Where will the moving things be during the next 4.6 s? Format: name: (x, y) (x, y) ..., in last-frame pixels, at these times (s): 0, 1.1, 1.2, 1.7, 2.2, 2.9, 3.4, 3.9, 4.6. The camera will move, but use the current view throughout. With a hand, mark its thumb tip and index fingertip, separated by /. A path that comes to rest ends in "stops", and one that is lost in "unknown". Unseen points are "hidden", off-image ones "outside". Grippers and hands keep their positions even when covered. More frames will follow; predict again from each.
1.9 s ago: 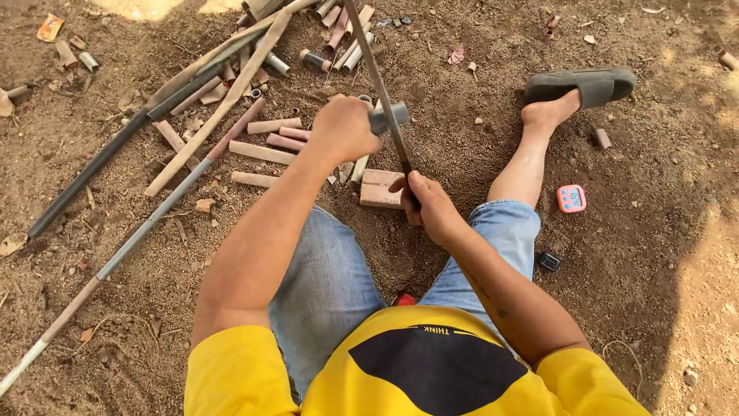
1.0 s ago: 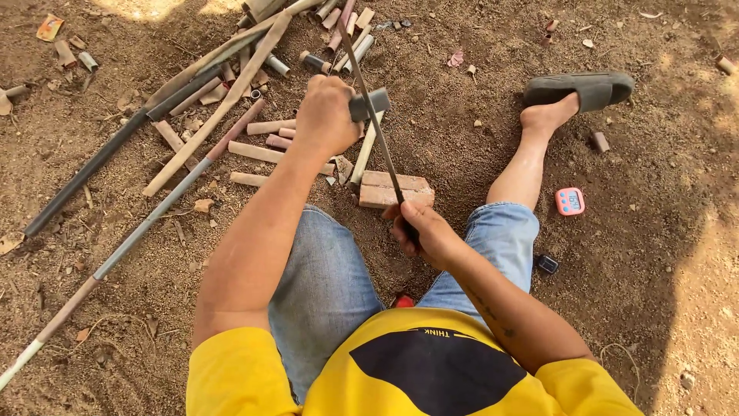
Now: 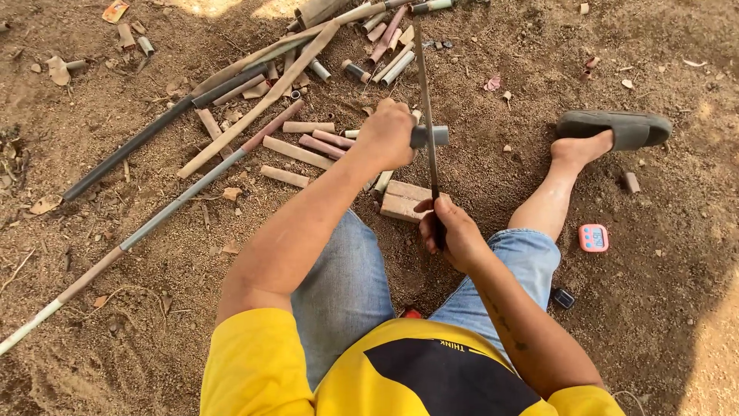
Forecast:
short gray plastic pipe: (425, 136) (412, 120) (415, 123) (412, 111) (415, 116) (410, 118) (427, 129) stops
long saw blade with black handle: (428, 127) (421, 129) (422, 122) (418, 118) (415, 101) (411, 118) (423, 104) (418, 105) (425, 104)
left hand: (403, 147)/(406, 134) (396, 134)/(395, 125) (403, 138)/(399, 126) (402, 131)/(393, 122) (399, 132)/(395, 127) (385, 133)/(386, 122) (401, 142)/(403, 133) (397, 142)/(399, 137) (405, 143)/(402, 129)
right hand: (444, 196)/(421, 206) (444, 208)/(420, 220) (445, 200)/(422, 212) (440, 206)/(446, 170) (440, 198)/(443, 154) (431, 207)/(434, 163) (431, 202)/(445, 153) (427, 207)/(445, 156) (423, 203)/(446, 153)

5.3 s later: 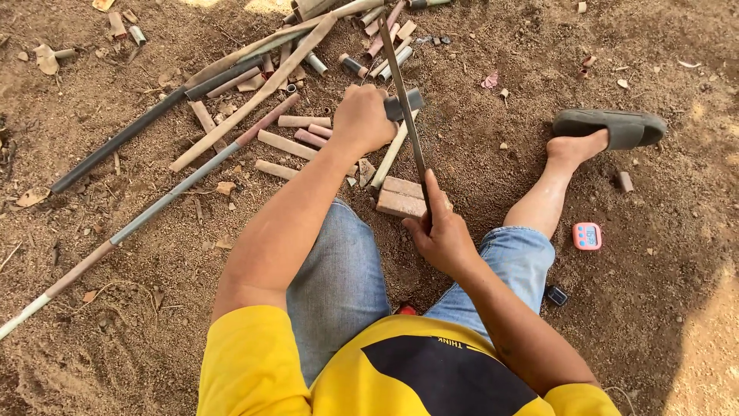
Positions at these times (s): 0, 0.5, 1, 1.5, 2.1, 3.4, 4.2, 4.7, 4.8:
short gray plastic pipe: (402, 105) (396, 100) (393, 99) (416, 126) (421, 117) (414, 114) (415, 117) (402, 113) (409, 122)
long saw blade with black handle: (406, 116) (407, 122) (405, 122) (416, 109) (423, 107) (417, 109) (416, 109) (408, 121) (411, 119)
left hand: (384, 124)/(382, 113) (379, 119)/(377, 107) (380, 119)/(377, 112) (392, 137)/(393, 128) (398, 132)/(400, 126) (392, 132)/(395, 122) (393, 136)/(395, 128) (377, 130)/(382, 121) (383, 140)/(387, 131)
right hand: (411, 219)/(433, 168) (412, 224)/(434, 171) (409, 222)/(431, 170) (413, 211)/(438, 157) (417, 204)/(444, 152) (416, 211)/(443, 156) (413, 212)/(441, 158) (411, 224)/(433, 172) (418, 217)/(435, 166)

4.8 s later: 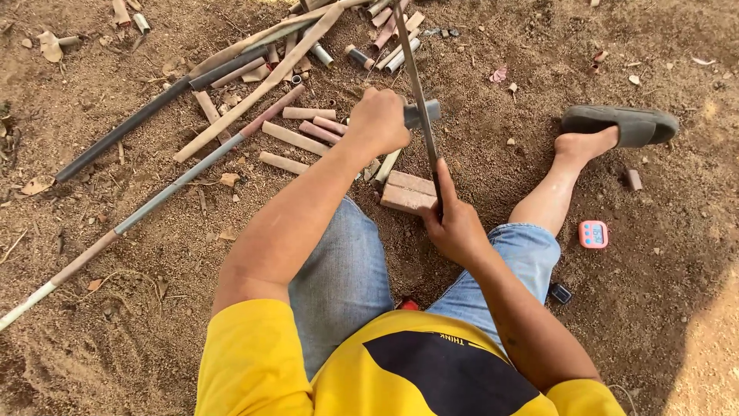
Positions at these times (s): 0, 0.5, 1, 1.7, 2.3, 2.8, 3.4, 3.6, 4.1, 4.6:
short gray plastic pipe: (419, 113) (433, 124) (431, 117) (436, 130) (424, 108) (419, 104) (438, 129) (420, 107) (419, 99) (420, 109)
long saw blade with black handle: (423, 111) (433, 99) (433, 96) (435, 95) (428, 106) (425, 110) (437, 87) (425, 103) (425, 107) (425, 112)
left hand: (393, 131)/(397, 123) (406, 138)/(407, 132) (408, 134)/(410, 127) (410, 139)/(411, 132) (404, 124)/(402, 121) (400, 123)/(399, 114) (410, 141)/(414, 134) (398, 124)/(398, 115) (402, 120)/(399, 106) (397, 125)/(399, 114)
right hand: (426, 211)/(445, 160) (441, 203)/(451, 149) (443, 200)/(453, 146) (442, 198)/(451, 144) (438, 207)/(445, 155) (439, 212)/(448, 162) (446, 188)/(458, 135) (436, 207)/(447, 156) stops

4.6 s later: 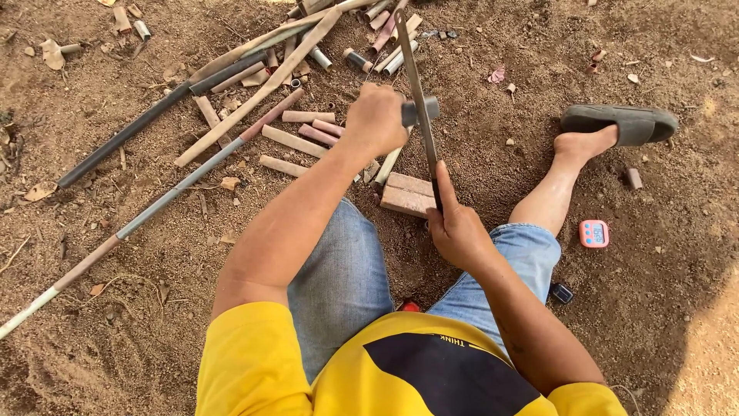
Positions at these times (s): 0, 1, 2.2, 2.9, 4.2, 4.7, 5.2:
short gray plastic pipe: (417, 111) (434, 127) (425, 112) (417, 107) (419, 114) (420, 105) (439, 131)
long saw blade with black handle: (421, 113) (433, 90) (427, 101) (423, 109) (423, 116) (427, 111) (438, 97)
left hand: (395, 126)/(396, 116) (411, 139)/(410, 129) (403, 132)/(403, 122) (398, 127)/(397, 116) (400, 131)/(396, 122) (401, 126)/(398, 116) (414, 143)/(416, 133)
right hand: (435, 212)/(443, 161) (436, 196)/(451, 139) (432, 207)/(446, 151) (432, 211)/(445, 157) (433, 209)/(445, 156) (433, 209)/(448, 155) (438, 197)/(457, 143)

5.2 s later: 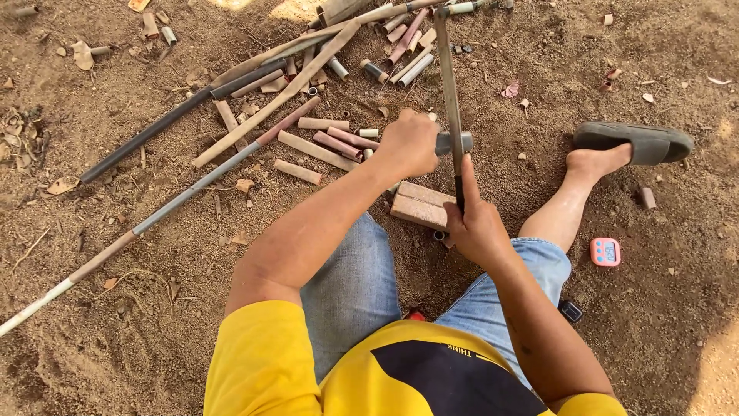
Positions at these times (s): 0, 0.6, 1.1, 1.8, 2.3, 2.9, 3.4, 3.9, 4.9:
short gray plastic pipe: (450, 143) (437, 123) (432, 121) (447, 140) (434, 120) (433, 132) (435, 127) (440, 126) (439, 132)
long saw blade with black handle: (451, 111) (441, 120) (439, 125) (449, 114) (443, 125) (432, 126) (440, 118) (446, 110) (447, 120)
left hand: (425, 154)/(428, 145) (413, 138)/(415, 132) (412, 139)/(412, 133) (425, 153)/(422, 145) (419, 143)/(416, 134) (440, 165)/(423, 149) (452, 148)/(432, 149) (461, 134)/(438, 149) (460, 140)/(433, 149)
right hand: (448, 208)/(469, 155) (447, 216)/(462, 164) (445, 217)/(460, 167) (450, 209)/(466, 156) (444, 218)/(462, 164) (454, 215)/(463, 167) (457, 210)/(469, 164) (463, 204)/(481, 158) unknown

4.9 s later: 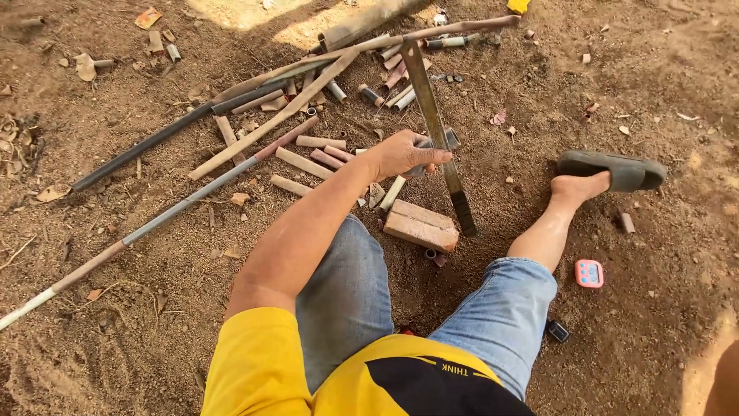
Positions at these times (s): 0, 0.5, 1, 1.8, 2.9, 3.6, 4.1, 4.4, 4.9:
short gray plastic pipe: (432, 149) (423, 142) (426, 146) (423, 145) (426, 156) (419, 157) (411, 137) (414, 149) (426, 161)
long saw blade with black handle: (439, 138) (431, 132) (433, 139) (429, 139) (425, 134) (422, 148) (420, 148) (420, 150) (427, 140)
left hand: (452, 156)/(426, 165) (445, 158)/(423, 161) (446, 158)/(424, 167) (441, 161)/(418, 166) (405, 169)/(406, 163) (400, 170)/(399, 163) (398, 155)/(394, 150) (395, 162)/(396, 156) (398, 169)/(400, 165)

